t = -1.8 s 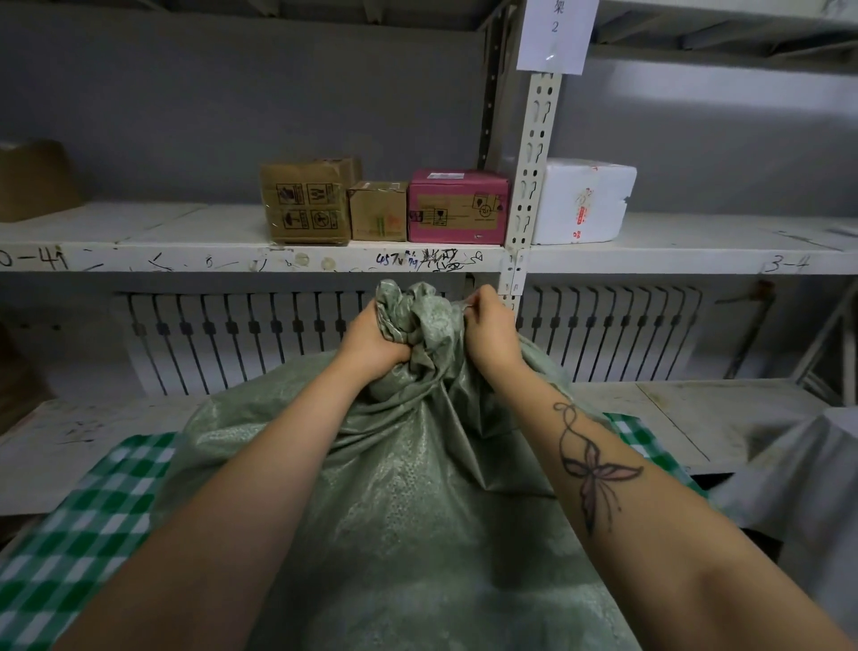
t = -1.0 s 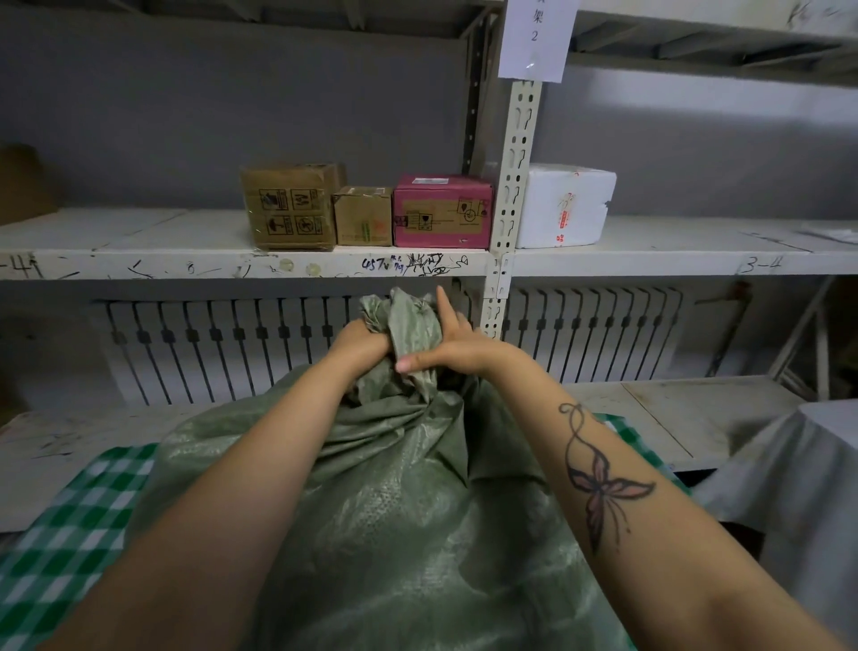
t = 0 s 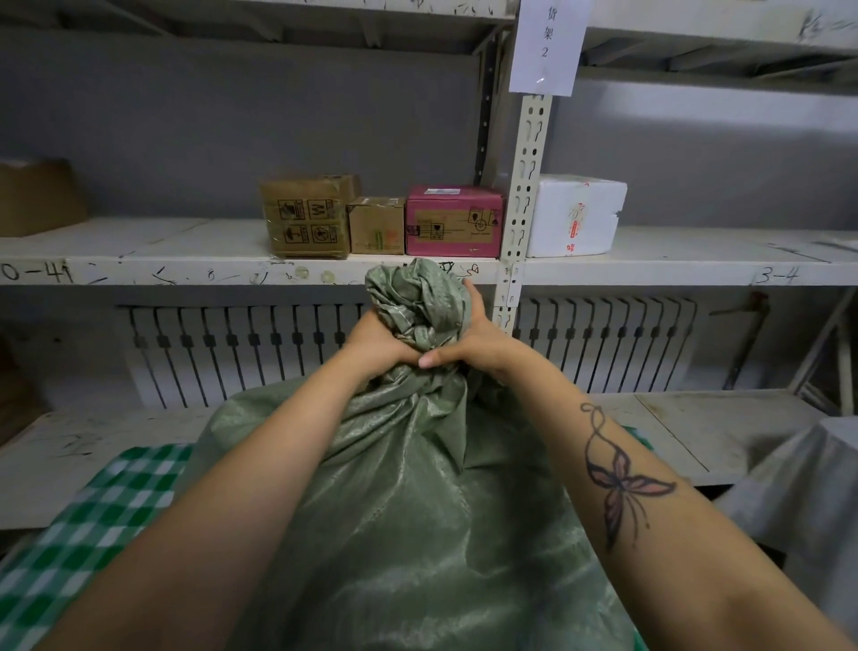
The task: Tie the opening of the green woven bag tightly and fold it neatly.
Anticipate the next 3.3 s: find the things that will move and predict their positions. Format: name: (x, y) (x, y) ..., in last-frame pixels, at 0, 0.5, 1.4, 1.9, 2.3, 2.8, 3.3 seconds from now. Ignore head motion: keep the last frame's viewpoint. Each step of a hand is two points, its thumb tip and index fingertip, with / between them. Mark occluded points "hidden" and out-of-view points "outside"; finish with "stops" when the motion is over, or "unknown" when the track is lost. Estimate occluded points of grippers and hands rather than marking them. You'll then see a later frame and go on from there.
left hand: (436, 361)/(411, 314) (419, 363)/(369, 261) (425, 303)/(394, 276) (446, 316)/(399, 264) (457, 312)/(366, 277) (418, 326)/(376, 291) (418, 306)/(399, 301)
right hand: (413, 365)/(459, 286) (450, 324)/(463, 289) (433, 291)/(471, 296) (448, 302)/(472, 291) (459, 303)/(439, 311) (431, 300)/(502, 284) (413, 342)/(440, 299)

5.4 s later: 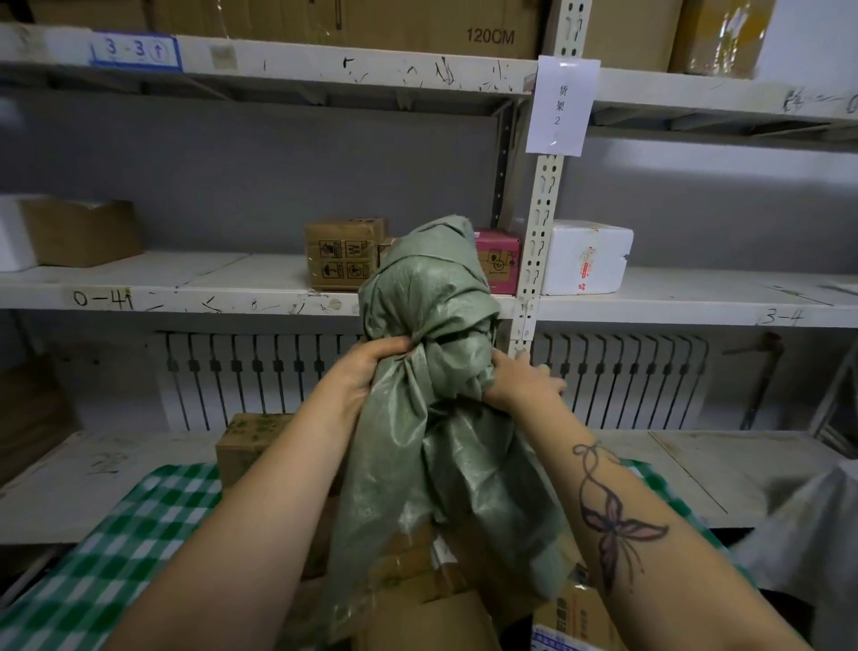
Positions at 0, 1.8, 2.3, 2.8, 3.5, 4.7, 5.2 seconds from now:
green woven bag: (436, 396) hidden (438, 383) (444, 414) (395, 356) (474, 378) (602, 379)

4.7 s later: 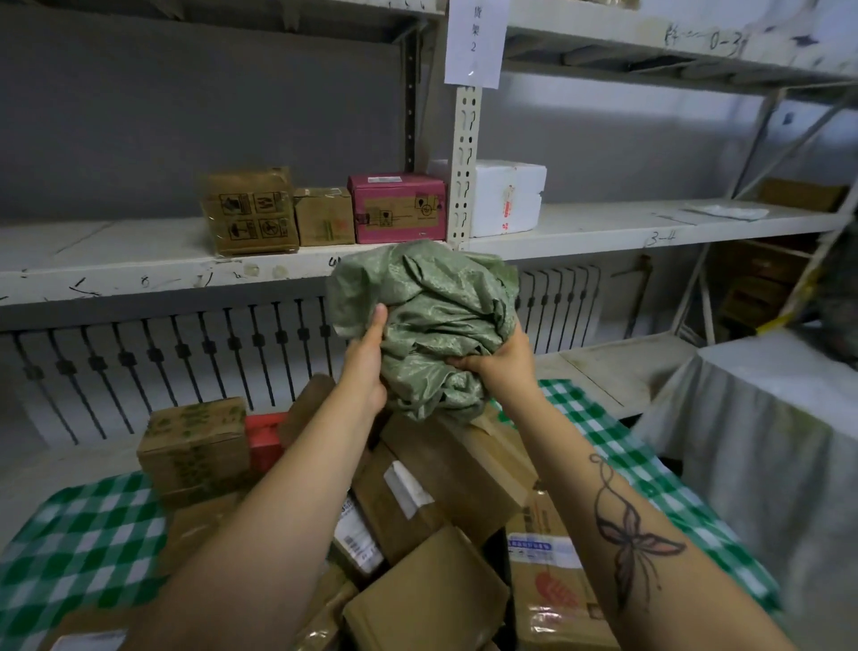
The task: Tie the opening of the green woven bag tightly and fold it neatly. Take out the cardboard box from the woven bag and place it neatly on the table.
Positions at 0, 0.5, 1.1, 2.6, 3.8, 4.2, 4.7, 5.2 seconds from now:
green woven bag: (432, 326) (527, 314) (555, 329) (541, 392) (498, 365) stops
cardboard box with green-printed tape: (196, 454) (196, 454) (196, 454) (196, 454) (196, 454) (196, 454) (196, 454) (207, 441)
left hand: (386, 299)/(394, 320) (517, 294)/(534, 303) (581, 325)/(534, 328) (563, 400)/(524, 383) (502, 375)/(502, 367) (395, 435)/(404, 424) (262, 461)/(275, 452) (162, 459)/(135, 452)
right hand: (435, 355)/(484, 311) (552, 339)/(583, 311) (599, 348)/(619, 322) (590, 404)/(605, 375) (527, 391)/(525, 360) (429, 446)/(421, 413) (313, 460)/(299, 455) (229, 450)/(216, 445)

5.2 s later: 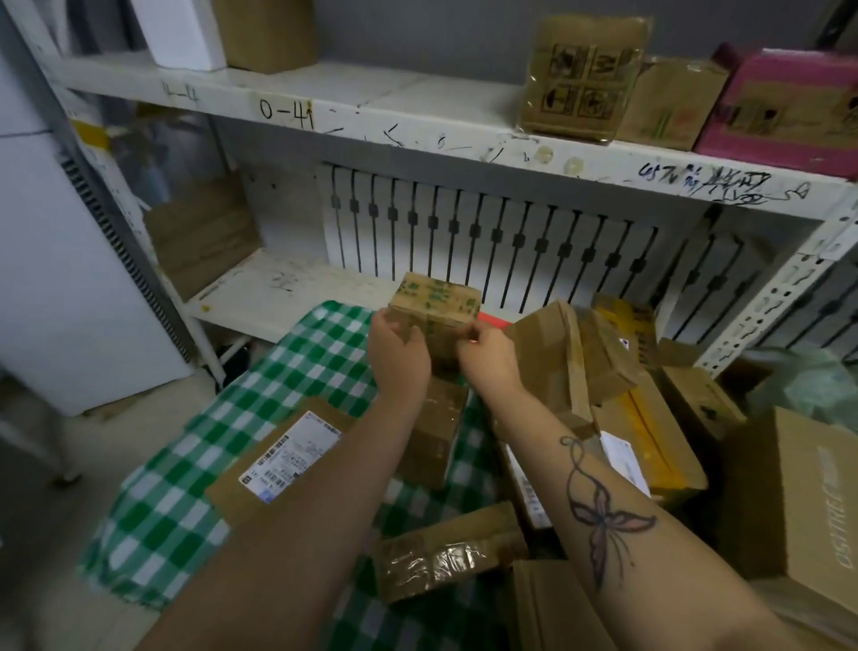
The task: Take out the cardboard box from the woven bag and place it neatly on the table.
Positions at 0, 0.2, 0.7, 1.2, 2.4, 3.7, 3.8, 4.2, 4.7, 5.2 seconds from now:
cardboard box with green-printed tape: (434, 317) (435, 322) (421, 335) (357, 313) (331, 325) (323, 325) stops
small red box: (492, 322) (492, 322) (492, 322) (492, 322) (492, 322) (448, 335) (445, 337) (419, 343) (395, 330) (387, 333)
left hand: (409, 324)/(392, 306) (393, 313)/(361, 303) (369, 269)/(363, 279) (294, 271)/(286, 290) (299, 330)/(268, 309) (437, 323)/(434, 321) (434, 328)/(430, 322) (388, 302)/(406, 331) (395, 324)/(388, 337) (383, 322)/(389, 350)
right hand: (461, 343)/(451, 332) (457, 323)/(482, 304) (423, 276)/(440, 302) (363, 302)/(366, 304) (332, 334)/(341, 340) (446, 351)/(469, 303) (448, 352)/(468, 301) (435, 352)/(435, 314) (396, 329)/(397, 334) (387, 334)/(388, 337)

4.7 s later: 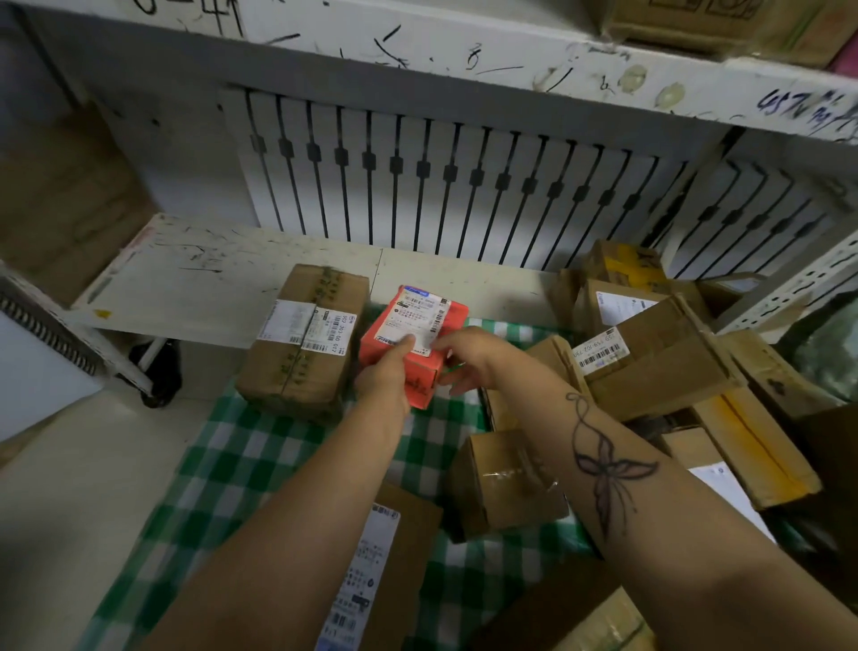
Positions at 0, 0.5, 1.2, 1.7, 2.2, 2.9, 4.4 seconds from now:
small red box: (413, 338) (393, 335) stops
flat cardboard box with white label: (543, 376) (543, 376) (529, 398) (535, 390) (494, 325) (489, 352) (479, 360)
left hand: (423, 337)/(407, 350) (399, 331)/(405, 362) (465, 347)/(455, 359) (504, 353)/(501, 369) (509, 314)/(486, 319) (476, 384)/(464, 375) (471, 408)/(463, 420)
right hand: (431, 349)/(432, 353) (417, 354)/(411, 353) (545, 356)/(569, 344) (551, 405)/(543, 360) (502, 369)/(498, 329) (509, 376)/(535, 377) (527, 404)/(530, 418)

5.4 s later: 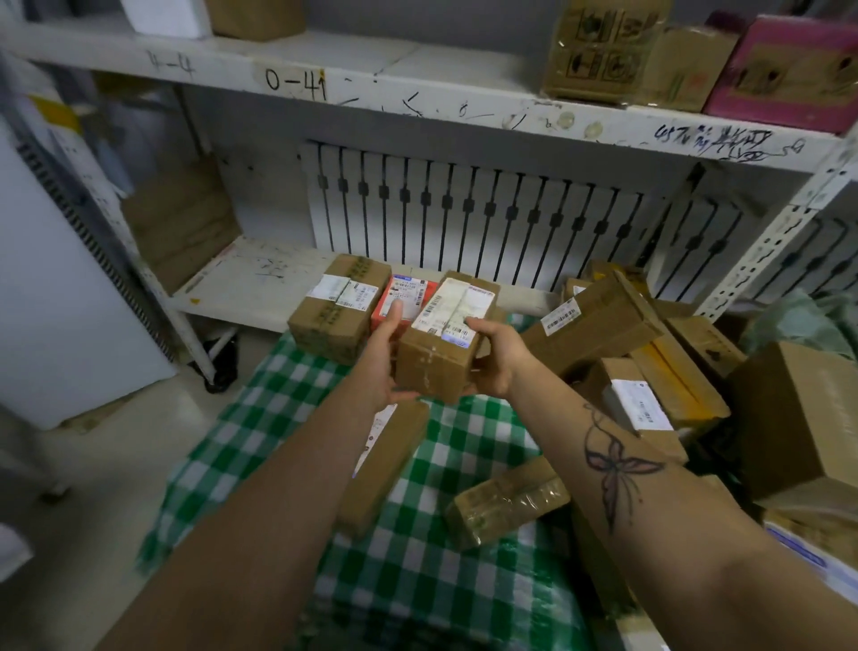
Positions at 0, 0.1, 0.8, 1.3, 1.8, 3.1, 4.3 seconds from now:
small cardboard box with clear tape: (446, 336) (434, 333) (324, 330) (273, 371) stops
wide cardboard box with white and blue label: (383, 459) (383, 459) (383, 459) (383, 459) (383, 459) (393, 379) (356, 399)
left hand: (408, 299)/(422, 333) (418, 313)/(420, 339) (307, 344)/(309, 337) (259, 380)/(262, 381) (259, 387)/(260, 391) (359, 373)/(345, 363) (343, 397)/(320, 365)
right hand: (460, 323)/(448, 333) (445, 327)/(437, 333) (332, 343)/(334, 330) (294, 379)/(281, 375) (296, 382)/(288, 381) (406, 373)/(403, 380) (380, 390)/(392, 388)

